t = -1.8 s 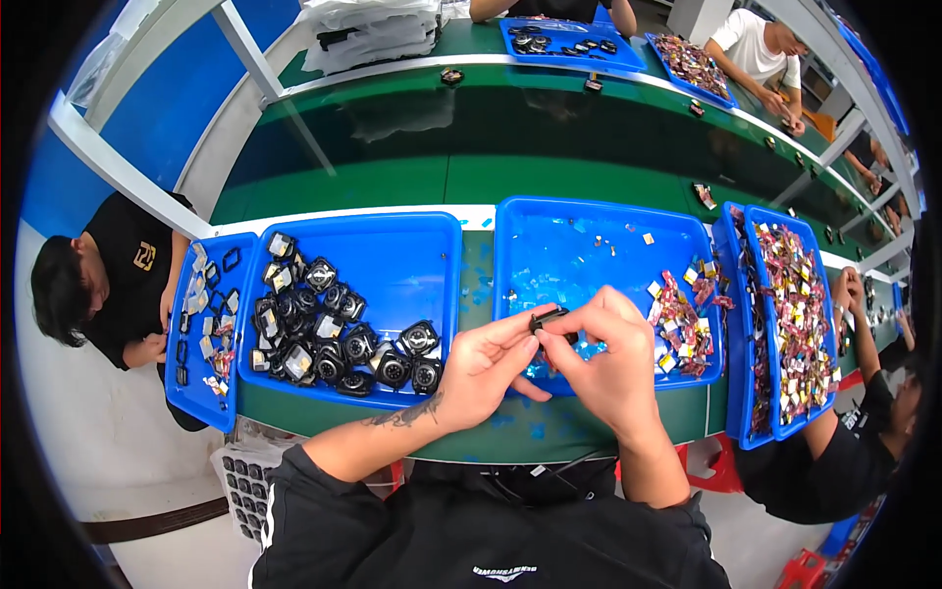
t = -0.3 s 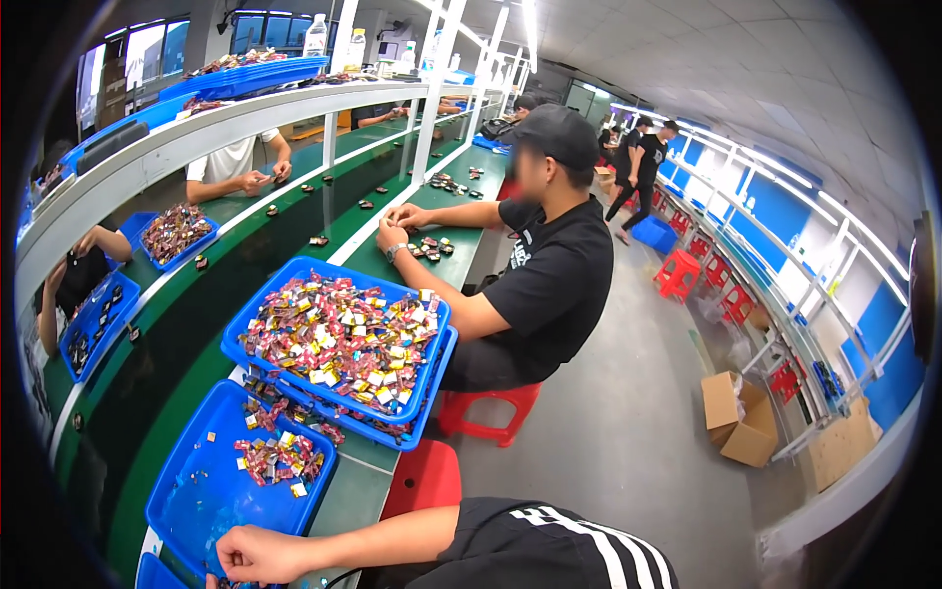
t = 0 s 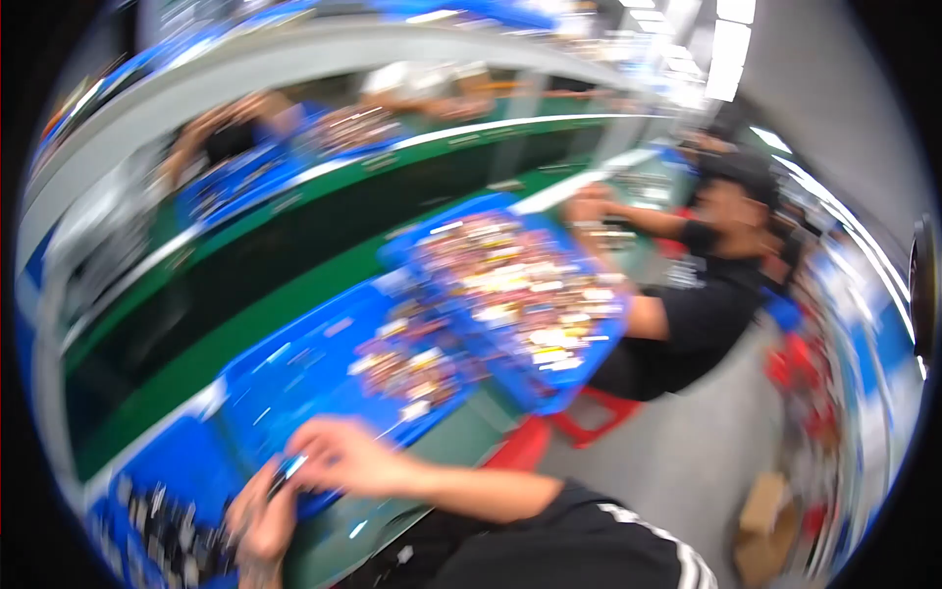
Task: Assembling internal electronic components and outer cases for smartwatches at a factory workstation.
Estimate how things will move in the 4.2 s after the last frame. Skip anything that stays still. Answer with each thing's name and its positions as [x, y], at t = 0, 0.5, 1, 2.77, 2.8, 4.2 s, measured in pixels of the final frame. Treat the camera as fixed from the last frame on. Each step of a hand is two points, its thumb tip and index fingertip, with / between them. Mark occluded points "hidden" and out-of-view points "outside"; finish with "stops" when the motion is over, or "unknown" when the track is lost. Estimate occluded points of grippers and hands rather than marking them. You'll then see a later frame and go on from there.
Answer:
black smartwatch case with circuit board: [284, 474] [298, 468] [305, 458] [325, 273] stops
black smartwatch case: hidden hidden hidden [218, 466] [219, 460] [290, 471]
left hand: [283, 486]/[284, 481] [297, 487]/[292, 474] [307, 472]/[313, 465] [211, 462]/[207, 441] [208, 456]/[207, 436] [330, 490]/[319, 470]
right hand: [301, 471]/[295, 453] [318, 463]/[316, 456] [326, 464]/[320, 453] [282, 427]/[280, 416] [297, 444]/[297, 433] [316, 466]/[294, 454]

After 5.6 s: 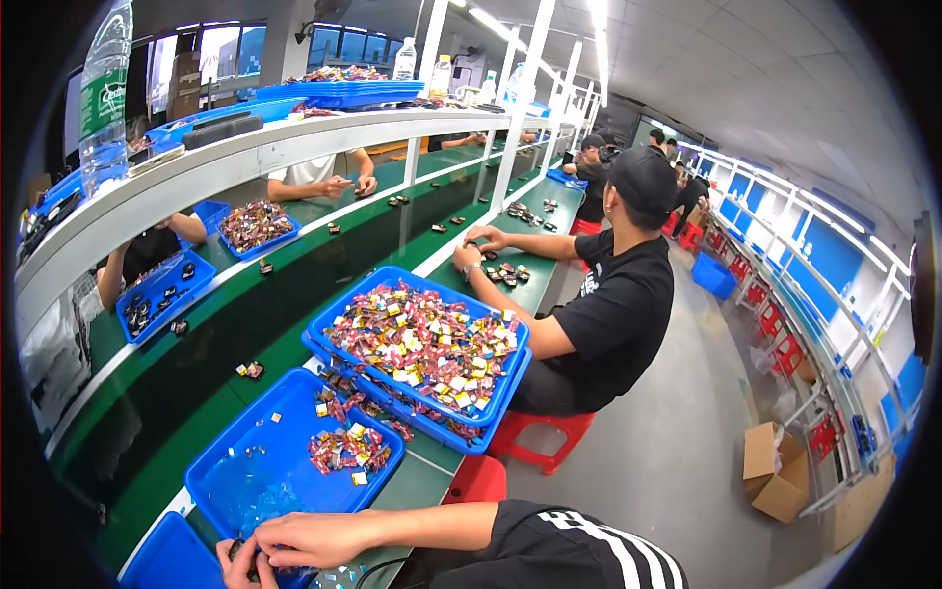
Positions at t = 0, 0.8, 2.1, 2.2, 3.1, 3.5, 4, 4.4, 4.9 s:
black smartwatch case: [243, 557] [243, 543] [235, 539] [233, 538] [233, 542] [228, 548] [220, 550] [230, 549] [244, 547]
left hand: [259, 554]/[256, 540] [271, 552]/[251, 523] [260, 549]/[248, 525] [257, 550]/[245, 527] [261, 555]/[249, 531] [247, 562]/[234, 539] [214, 570]/[191, 546] [261, 564]/[247, 540] [264, 556]/[248, 539]
right hand: [278, 564]/[283, 553] [275, 537]/[262, 526] [261, 540]/[257, 533] [264, 543]/[261, 537] [257, 546]/[264, 541] [252, 542]/[248, 532] [247, 568]/[248, 562] [267, 544]/[269, 542] [256, 560]/[259, 547]

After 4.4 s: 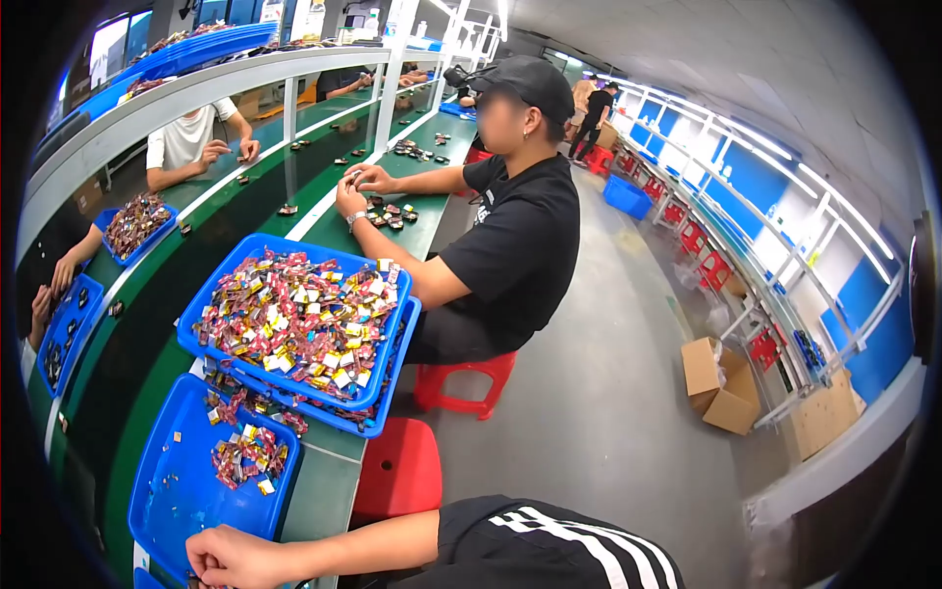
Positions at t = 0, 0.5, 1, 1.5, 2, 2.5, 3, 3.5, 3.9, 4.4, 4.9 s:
black smartwatch case: outside outside outside outside [158, 573] [88, 489] stops
black smartwatch case: hidden hidden hidden hidden hidden hidden outside outside outside stops
small red circuit board with battery: hidden hidden hidden hidden hidden hidden hidden [204, 431] [215, 579] stops
left hand: outside/[198, 580] outside/[194, 581] [237, 586]/[227, 569] [224, 588]/[194, 562] outside/[164, 568] unknown
right hand: [212, 580]/[213, 578] outside/[210, 584] [235, 582]/[219, 566] [225, 568]/[203, 548] [181, 526]/[154, 506] [142, 415]/[140, 390] [249, 439]/[242, 425] [222, 445]/[200, 423] [225, 584]/[193, 561] [213, 572]/[203, 565] [213, 573]/[208, 567]

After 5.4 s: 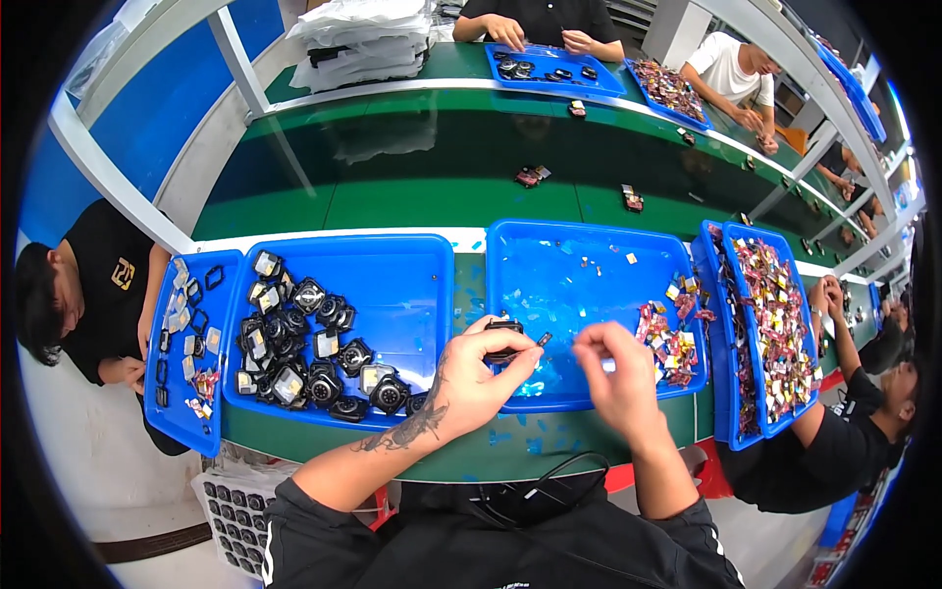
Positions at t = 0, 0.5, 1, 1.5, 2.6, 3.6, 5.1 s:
black smartwatch case: [503, 339] [491, 342] [516, 340] [503, 348] [535, 344] [544, 350] [524, 362]
small red circuit board with battery: [542, 343] [527, 366] [527, 364] hidden [539, 366] [535, 373] [551, 361]
left hand: [536, 359]/[535, 349] [493, 338]/[505, 310] [519, 352]/[520, 318] [496, 355]/[507, 337] [527, 360]/[538, 328] [529, 370]/[543, 336] [537, 382]/[537, 372]
right hand: [580, 352]/[581, 339] [552, 363]/[549, 350] [537, 359]/[545, 346] [515, 371]/[516, 358] [542, 369]/[544, 360] [543, 361]/[554, 360] [560, 381]/[560, 380]

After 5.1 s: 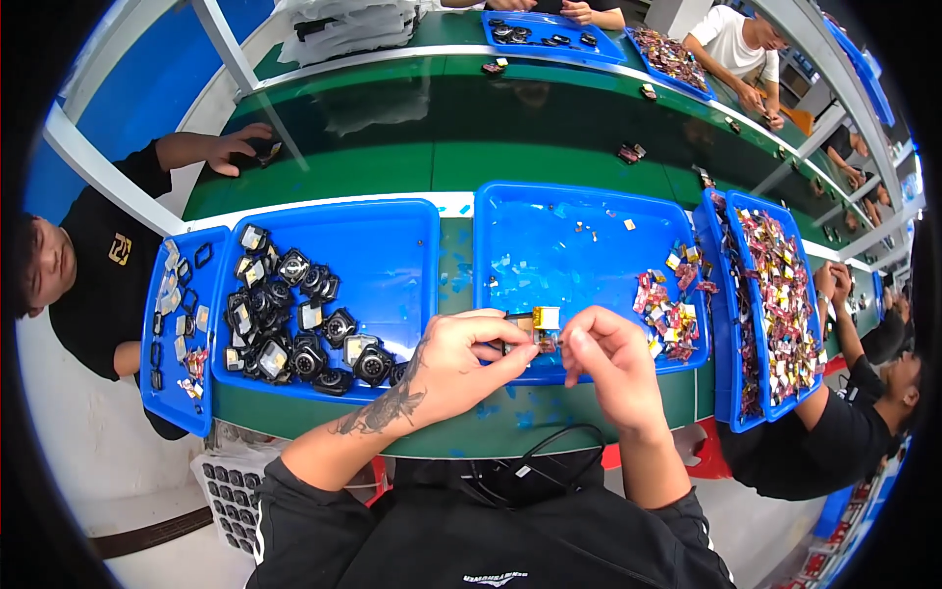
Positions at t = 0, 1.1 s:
black smartwatch case: [518, 330] [553, 168]
small red circuit board with battery: [546, 330] [561, 154]
left hand: [531, 351]/[532, 341] [360, 326]/[359, 293]
right hand: [556, 351]/[556, 350] [559, 174]/[574, 153]

